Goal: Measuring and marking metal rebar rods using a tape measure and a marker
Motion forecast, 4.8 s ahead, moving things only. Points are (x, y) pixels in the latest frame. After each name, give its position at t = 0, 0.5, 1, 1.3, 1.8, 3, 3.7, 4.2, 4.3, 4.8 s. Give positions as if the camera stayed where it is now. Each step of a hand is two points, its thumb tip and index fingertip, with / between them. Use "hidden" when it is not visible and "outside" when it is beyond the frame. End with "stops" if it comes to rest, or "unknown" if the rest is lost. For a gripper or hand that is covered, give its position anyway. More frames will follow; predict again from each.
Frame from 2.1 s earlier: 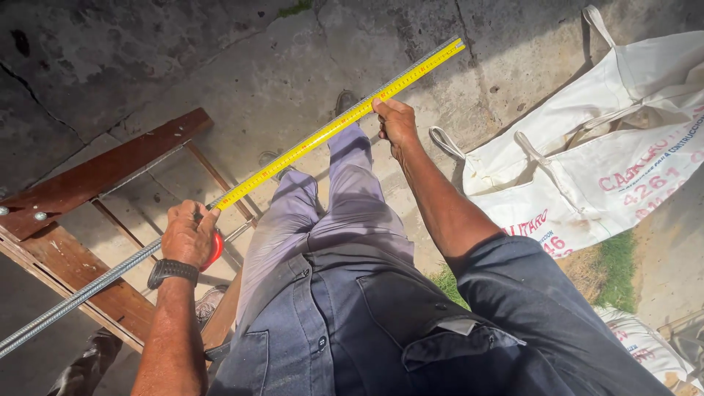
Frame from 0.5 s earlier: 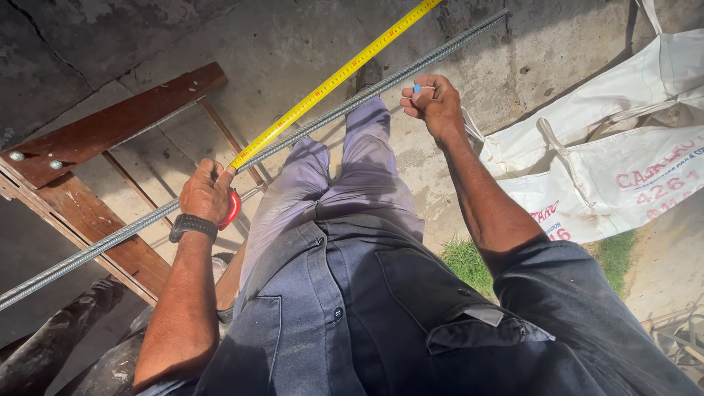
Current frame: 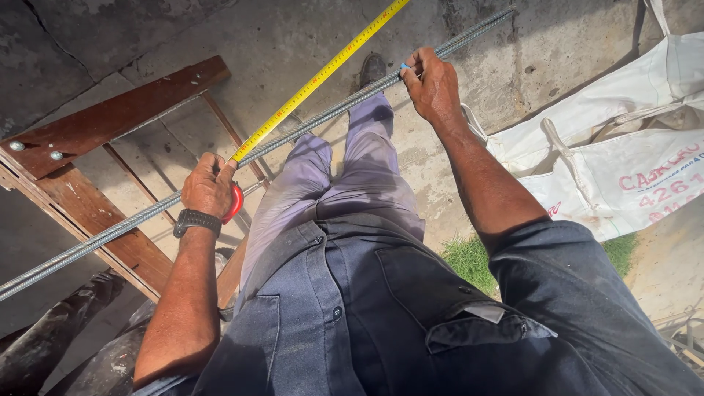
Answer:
red tape measure with yellow blade: (233, 201) (234, 201) (234, 201) (227, 201) (178, 219) (164, 239) (135, 255) stops
small blue chalk marker: (404, 68) (414, 89) (416, 92) (380, 64) (316, 71) (264, 129) (266, 129) (263, 128) (263, 129) (262, 123)
left hand: (230, 163)/(223, 174) (231, 162)/(223, 174) (232, 163)/(226, 173) (230, 163)/(220, 172) (192, 182)/(180, 193) (158, 205)/(157, 208) (135, 219)/(135, 220) (130, 215)/(135, 213) stops
right hand: (403, 69)/(409, 67) (414, 92)/(419, 90) (417, 94)/(420, 92) (380, 66)/(382, 63) (319, 72)/(328, 72) (265, 130)/(277, 131) (269, 129)/(280, 131) (266, 130)/(273, 130) stops

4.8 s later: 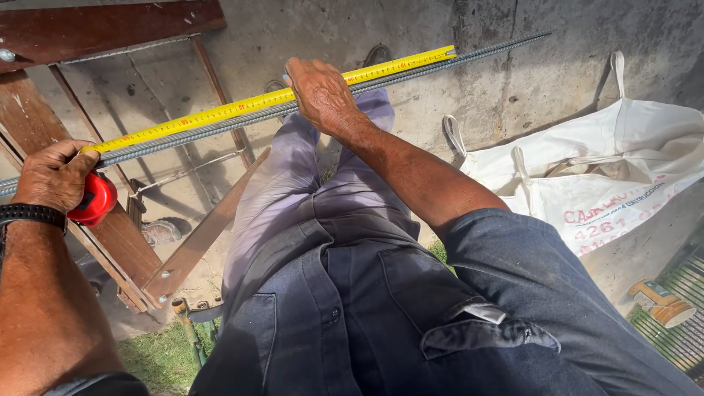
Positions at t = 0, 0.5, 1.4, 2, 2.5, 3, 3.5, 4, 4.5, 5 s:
red tape measure with yellow blade: (93, 199) (99, 199) (101, 197) (105, 198) (109, 197) (110, 198) (112, 199) (114, 197) stops
small blue chalk marker: (286, 76) (281, 79) (287, 78) (285, 72) (290, 72) (331, 108) (357, 94) (356, 92) (336, 100) (273, 114)
left hand: (91, 153)/(99, 151) (95, 151)/(102, 148) (94, 150)/(99, 138) (101, 149)/(112, 153) (102, 148)/(109, 150) (102, 151)/(111, 152) (103, 151)/(113, 153) stops
right hand: (289, 80)/(298, 84) (284, 80)/(294, 84) (290, 79)/(302, 82) (289, 73)/(301, 77) (295, 75)/(295, 75) (334, 110)/(332, 107) (358, 99)/(364, 96) (357, 96)/(361, 92) (337, 103)/(342, 98) (274, 118)/(282, 114)

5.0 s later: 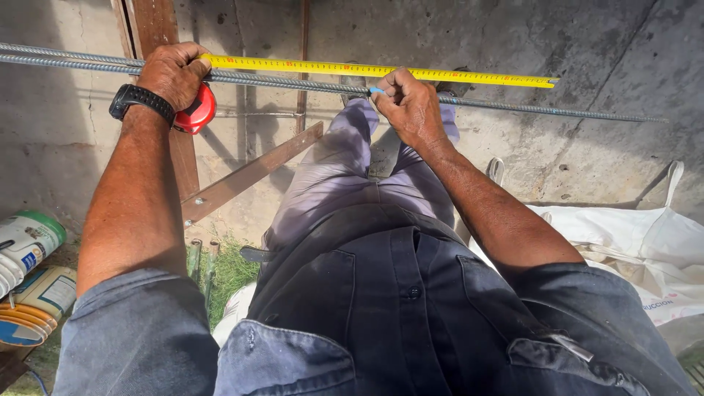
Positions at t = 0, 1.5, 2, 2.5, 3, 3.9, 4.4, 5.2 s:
red tape measure with yellow blade: (197, 110) (210, 110) (218, 108) (241, 101) (125, 218) (42, 336) outside outside
small blue chalk marker: (376, 91) (234, 80) (223, 74) (234, 114) (416, 153) (299, 236) (199, 278) (115, 216)
left hand: (205, 62)/(211, 70) (208, 58)/(216, 62) (214, 55)/(219, 63) (220, 65)/(222, 65) (115, 189)/(111, 183) (13, 314)/(20, 308) outside outside
right hand: (376, 96)/(384, 95) (236, 84)/(246, 85) (229, 80)/(239, 82) (236, 117)/(251, 119) (419, 157)/(425, 156) (299, 245)/(308, 237) (193, 284)/(209, 277) (114, 220)/(122, 219)

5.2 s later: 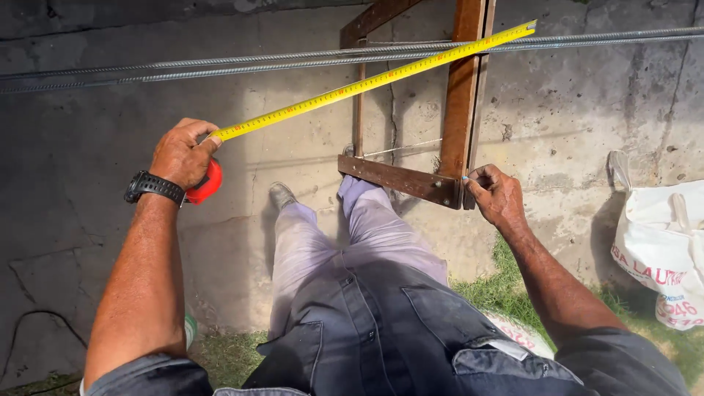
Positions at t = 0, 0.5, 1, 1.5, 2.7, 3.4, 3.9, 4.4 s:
red tape measure with yellow blade: (205, 183) (223, 110) (242, 101) (244, 98) (241, 87) stops
small blue chalk marker: (465, 179) (445, 254) (475, 213) (466, 173) (448, 127) (483, 43) (470, 36) (467, 65)
left hand: (216, 141)/(220, 136) (241, 75)/(245, 70) (262, 71)/(265, 68) (267, 69)/(269, 68) (265, 56)/(269, 61) stops
right hand: (467, 182)/(472, 181) (447, 258)/(451, 259) (478, 215)/(481, 217) (468, 175)/(471, 176) (450, 129)/(453, 133) (485, 45)/(486, 47) (473, 36)/(477, 37) (470, 63)/(473, 63)

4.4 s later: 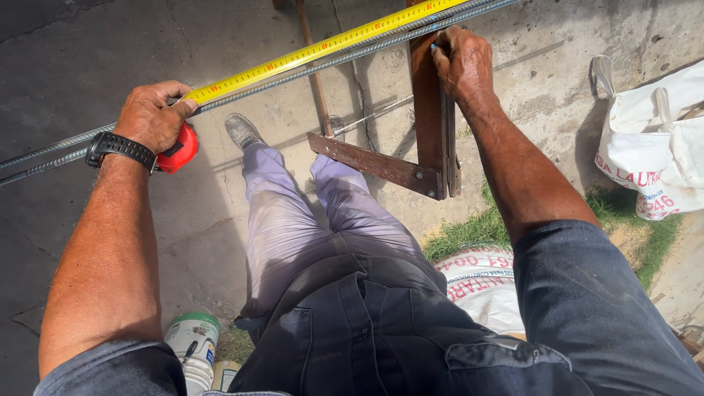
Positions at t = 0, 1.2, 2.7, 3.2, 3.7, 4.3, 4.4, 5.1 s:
red tape measure with yellow blade: (178, 148) (187, 149) (193, 144) (184, 144) (10, 205) outside outside outside
small blue chalk marker: (433, 47) (328, 61) (210, 99) (233, 141) (252, 171) (221, 239) (212, 247) (108, 268)
left hand: (190, 103)/(197, 103) (196, 103)/(202, 101) (191, 93)/(198, 92) (180, 92)/(191, 90) (10, 154)/(30, 151) outside outside outside
right hand: (436, 44)/(440, 43) (331, 61)/(339, 63) (214, 101)/(221, 105) (237, 145)/(246, 144) (253, 176)/(263, 177) (223, 243)/(231, 245) (216, 254)/(221, 257) (107, 278)/(117, 277)

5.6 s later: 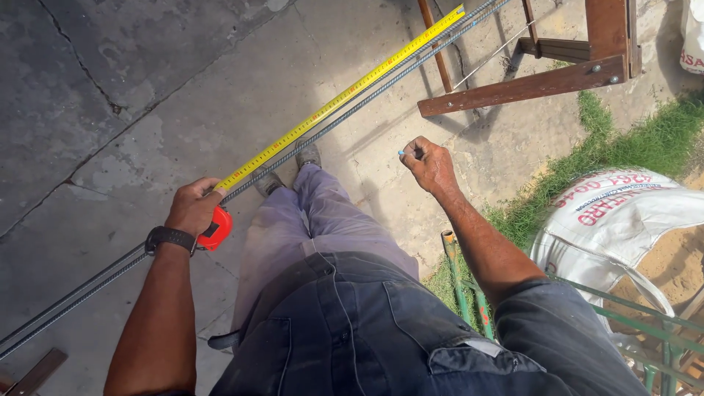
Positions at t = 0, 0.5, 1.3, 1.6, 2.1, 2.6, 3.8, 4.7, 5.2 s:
red tape measure with yellow blade: (215, 228) (218, 227) (216, 228) (216, 227) (218, 230) (217, 225) (221, 222) (223, 217) (197, 247)
small blue chalk marker: (401, 153) (406, 135) (394, 72) (397, 65) (395, 72) (362, 86) (279, 141) (243, 172) (291, 139)
left hand: (225, 193)/(227, 186) (226, 193)/(228, 186) (223, 189)/(228, 186) (222, 189)/(228, 187) (223, 191)/(229, 189) (220, 189)/(229, 185) (225, 184)/(228, 179) (219, 179)/(226, 172) (190, 207)/(199, 199)
right hand: (405, 158)/(407, 156) (409, 139)/(413, 137) (396, 74)/(401, 73) (399, 65)/(404, 65) (399, 67)/(404, 66) (368, 83)/(371, 88) (282, 140)/(288, 141) (241, 172)/(249, 173) (293, 140)/(295, 137)

